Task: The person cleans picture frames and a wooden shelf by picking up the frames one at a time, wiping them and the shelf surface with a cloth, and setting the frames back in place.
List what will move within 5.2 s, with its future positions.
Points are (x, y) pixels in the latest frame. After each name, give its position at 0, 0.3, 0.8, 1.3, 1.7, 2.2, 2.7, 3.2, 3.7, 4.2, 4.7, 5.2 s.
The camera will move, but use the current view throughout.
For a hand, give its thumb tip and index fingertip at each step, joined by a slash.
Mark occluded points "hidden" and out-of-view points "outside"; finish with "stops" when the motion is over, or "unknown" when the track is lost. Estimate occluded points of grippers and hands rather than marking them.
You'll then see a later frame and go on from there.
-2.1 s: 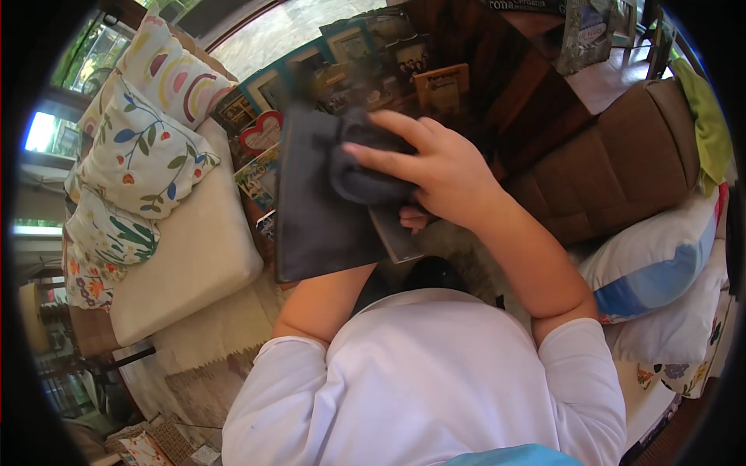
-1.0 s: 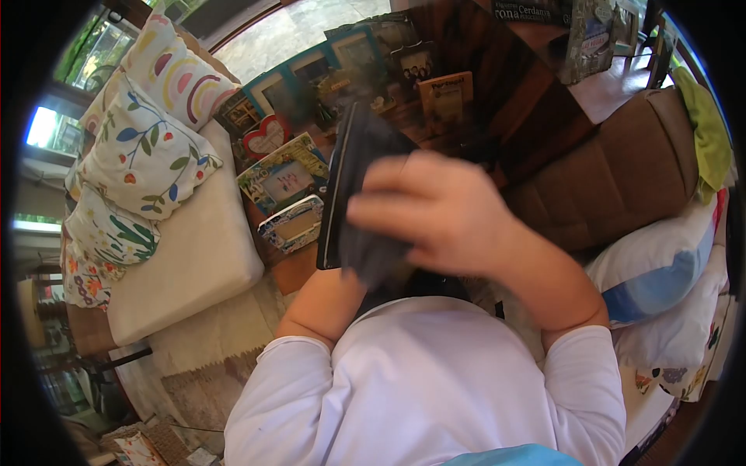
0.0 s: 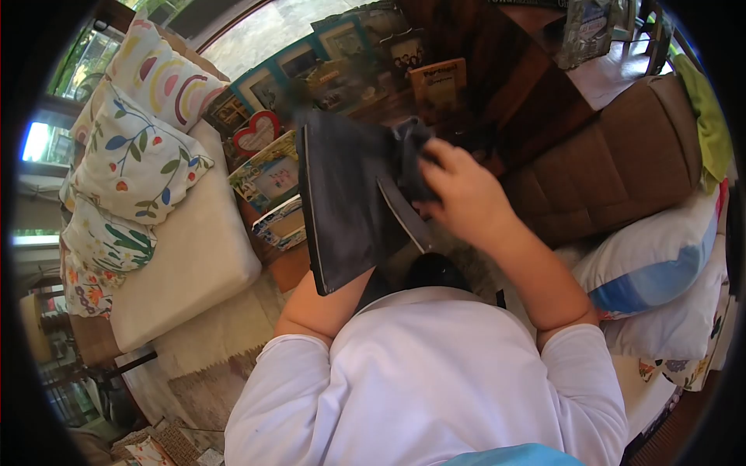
black New York picture frame: (347, 198) (337, 186) (350, 190) (302, 78) (266, 89) (226, 138) (246, 132) (287, 111) (339, 109) (358, 116) (359, 111) (364, 115)
dark gray cloth: (413, 157) (440, 173) (409, 202) (517, 140) (388, 77) (358, 114) (382, 128) (380, 133) (399, 133) (402, 133) (401, 139) (408, 145)
left hand: (376, 155)/(398, 160) (388, 149)/(406, 153) (360, 148)/(394, 157) (224, 102)/(260, 84) (187, 133)/(205, 115) (160, 195)/(175, 175) (173, 176)/(192, 159) (232, 127)/(236, 122) (302, 105)/(303, 106) (315, 109)/(321, 112) (319, 102)/(317, 98) (325, 117)/(340, 93)
right hand: (430, 201)/(418, 167) (444, 214)/(430, 185) (443, 200)/(413, 179) (532, 140)/(531, 113) (414, 77)/(398, 36) (380, 138)/(363, 116) (395, 135)/(372, 120) (394, 132)/(381, 125) (424, 144)/(410, 138) (417, 145)/(416, 144) (419, 147)/(416, 146) (420, 150)/(418, 146)

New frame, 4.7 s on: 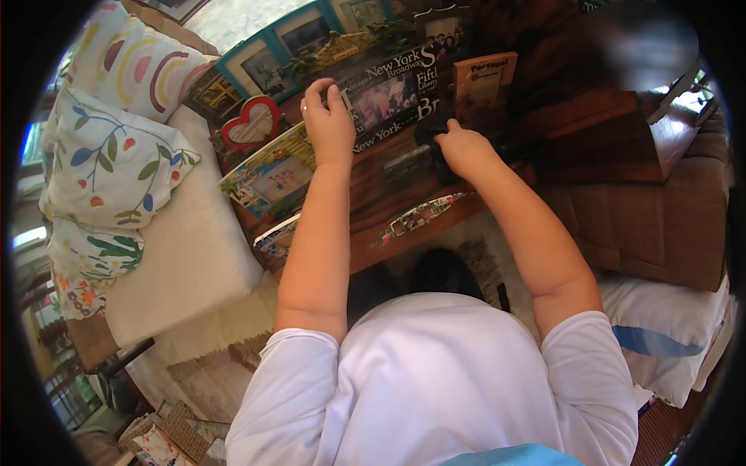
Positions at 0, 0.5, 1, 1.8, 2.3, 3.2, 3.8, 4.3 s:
black New York picture frame: (384, 100) (389, 107) (390, 110) (388, 107) (388, 107) (390, 115) (386, 109) (384, 112)
dark gray cloth: (431, 137) (440, 147) (444, 156) (437, 160) (431, 165) (387, 172) stops
small gray frame with blue picture: (407, 164) (407, 164) (407, 164) (407, 164) (392, 153) (306, 117) (343, 225) (340, 233)
left hand: (334, 88)/(330, 83) (342, 109)/(363, 78) (346, 99)/(367, 77) (390, 131)/(387, 112) (369, 163)/(365, 142) (270, 122)/(279, 101) (313, 211)/(326, 199) (311, 223)/(322, 207)
right hand: (451, 149)/(446, 145) (453, 152)/(450, 147) (461, 156)/(450, 146) (454, 157)/(450, 153) (447, 157)/(442, 147) (398, 108)/(394, 94) (404, 81)/(383, 69) (403, 83)/(387, 69)

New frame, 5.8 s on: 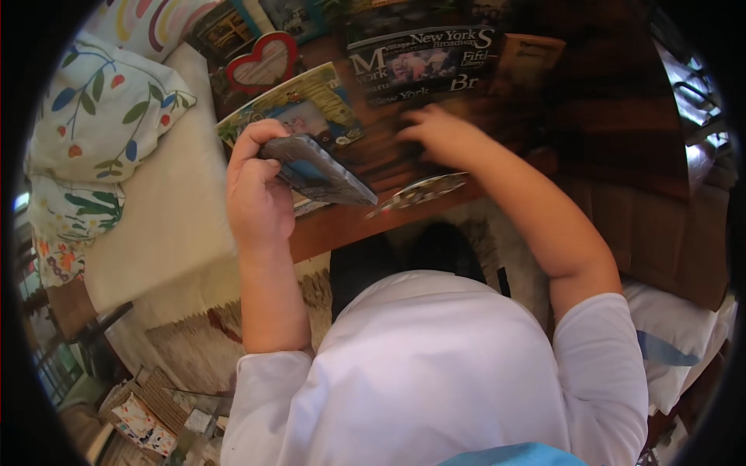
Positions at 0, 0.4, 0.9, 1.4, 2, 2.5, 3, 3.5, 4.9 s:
dark gray cloth: (414, 140) (404, 144) (474, 145) (392, 223) (484, 180) (516, 251) (523, 268) (586, 238) (545, 229)
small gray frame with blue picture: (317, 170) (362, 215) (393, 255) (393, 253) (447, 205) (443, 199) (532, 241) (534, 229) (527, 189)
small ornate multicolored frame: (422, 192) (422, 192) (422, 188) (422, 159) (487, 142) (484, 150) (524, 189) (510, 198) hidden
left hand: (265, 168)/(278, 132) (342, 174)/(360, 159) (407, 213)/(401, 176) (411, 191)/(394, 162) (462, 155)/(456, 144) (466, 162)/(459, 136) (554, 193)/(538, 179) (530, 185)/(545, 192) (511, 138)/(521, 145)
right hand: (433, 157)/(403, 137) (424, 155)/(393, 138) (481, 165)/(467, 141) (407, 229)/(397, 219) (482, 213)/(470, 197) (518, 264)/(515, 243) (523, 262)/(527, 211) (594, 228)/(594, 214) (536, 217)/(541, 190)

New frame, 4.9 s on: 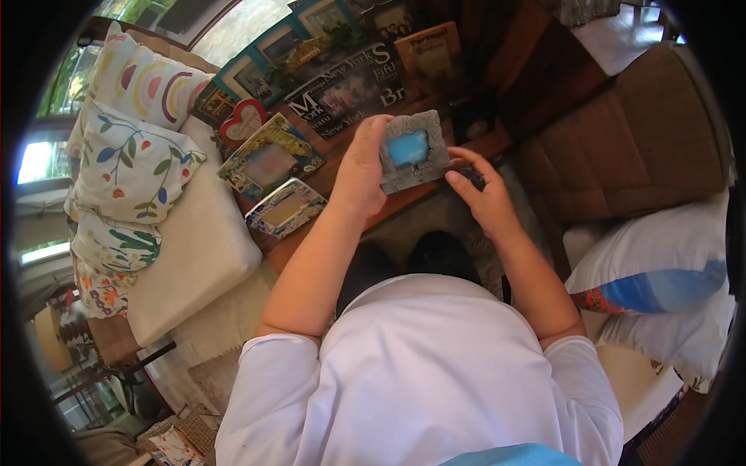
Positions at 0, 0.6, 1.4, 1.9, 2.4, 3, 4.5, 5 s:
dark gray cloth: (466, 186) (430, 177) (438, 176) (435, 178) (441, 185) (482, 210) (339, 210) (284, 241)
small gray frame with blue picture: (411, 150) (353, 110) (375, 123) stops
small ornate multicolored frame: hidden (392, 155) (392, 170) (396, 169) (406, 162) (415, 161) (380, 170) (380, 170)
blue and white patterned frame: (284, 209) (284, 209) (284, 209) (284, 209) (284, 209) (284, 209) (281, 208) (236, 219)
left hand: (372, 116)/(395, 118) (332, 96)/(340, 96) (358, 113)/(361, 113) (361, 122)/(361, 120) (399, 191)/(391, 156) (394, 181)/(404, 154) (263, 220)/(259, 203) (217, 237)/(215, 224)
right hand: (448, 177)/(451, 152) (411, 149)/(433, 118) (427, 144)/(423, 150) (428, 146)/(422, 143) (433, 156)/(430, 145) (485, 175)/(477, 167) (347, 243)/(331, 223) (304, 262)/(287, 249)

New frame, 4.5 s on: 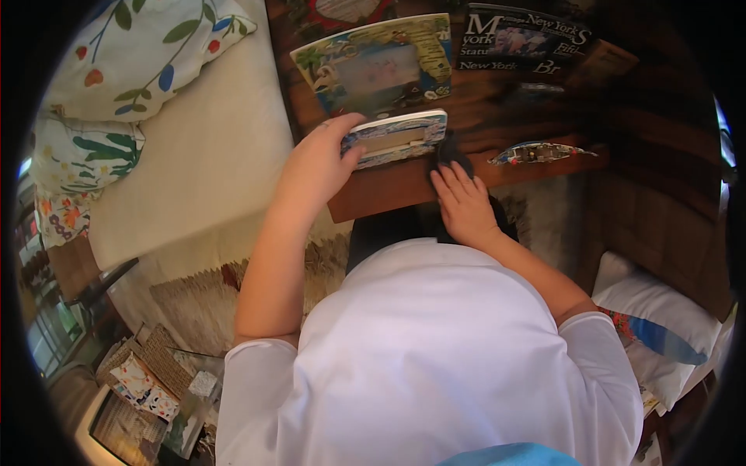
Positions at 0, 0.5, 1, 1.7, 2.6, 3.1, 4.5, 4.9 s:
dark gray cloth: (450, 161) (356, 175) (453, 124) (418, 177) (337, 124) (384, 129) (404, 134) (322, 150)
blue and white patterned frame: (394, 139) (317, 144) (312, 152) (393, 137) (438, 146) (338, 155) (294, 249) (332, 224)
left hand: (361, 149)/(357, 120) (284, 164)/(280, 140) (278, 176)/(275, 152) (361, 149)/(365, 130) (368, 178)/(362, 150) (306, 150)/(317, 149) (249, 259)/(261, 242) (308, 245)/(313, 224)
right hand: (447, 202)/(438, 175) (381, 209)/(360, 188) (437, 173)/(440, 137) (443, 208)/(422, 198) (376, 185)/(348, 165) (402, 153)/(396, 126) (420, 168)/(403, 135) (359, 167)/(336, 163)

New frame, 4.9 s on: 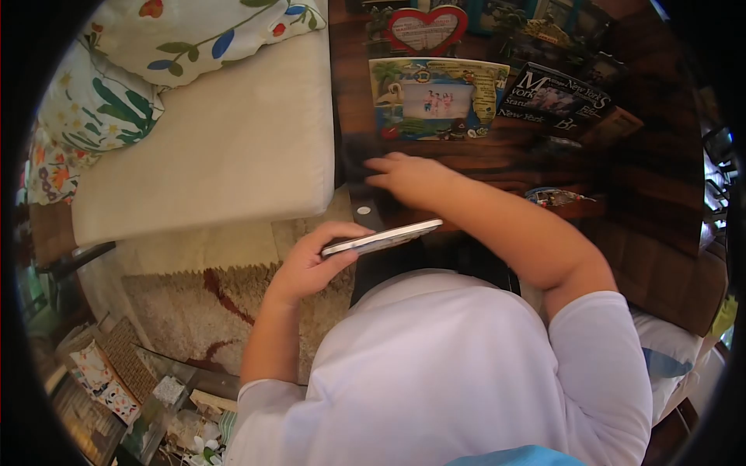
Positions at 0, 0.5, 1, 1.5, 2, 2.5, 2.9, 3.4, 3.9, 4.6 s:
dark gray cloth: (364, 165) (487, 164) (528, 85) (374, 89) (410, 50) (446, 27) (408, 45) (344, 84) outside (448, 109)
blue and white patterned frame: (382, 238) (435, 186) stops
green and blue tropical frame: (437, 100) (437, 100) (437, 100) (431, 111) (392, 69) (395, 72) (420, 63) (337, 46) (344, 104) (250, 111)
left hand: (354, 255)/(362, 234) (402, 198)/(411, 184) (388, 126)/(378, 112) (398, 107)/(380, 85) (350, 67)/(343, 60) (333, 67)/(329, 60) (342, 62)/(377, 60) (391, 63)/(428, 51) (380, 57)/(446, 75) (275, 82)/(343, 62)
right hand: (397, 188)/(375, 181) (512, 167)/(493, 159) (558, 118)/(544, 92) (412, 90)/(387, 65) (437, 94)/(418, 64) (488, 60)/(475, 35) (502, 81)/(479, 43) (428, 160)/(375, 111) (436, 26)/outside (468, 139)/(453, 104)

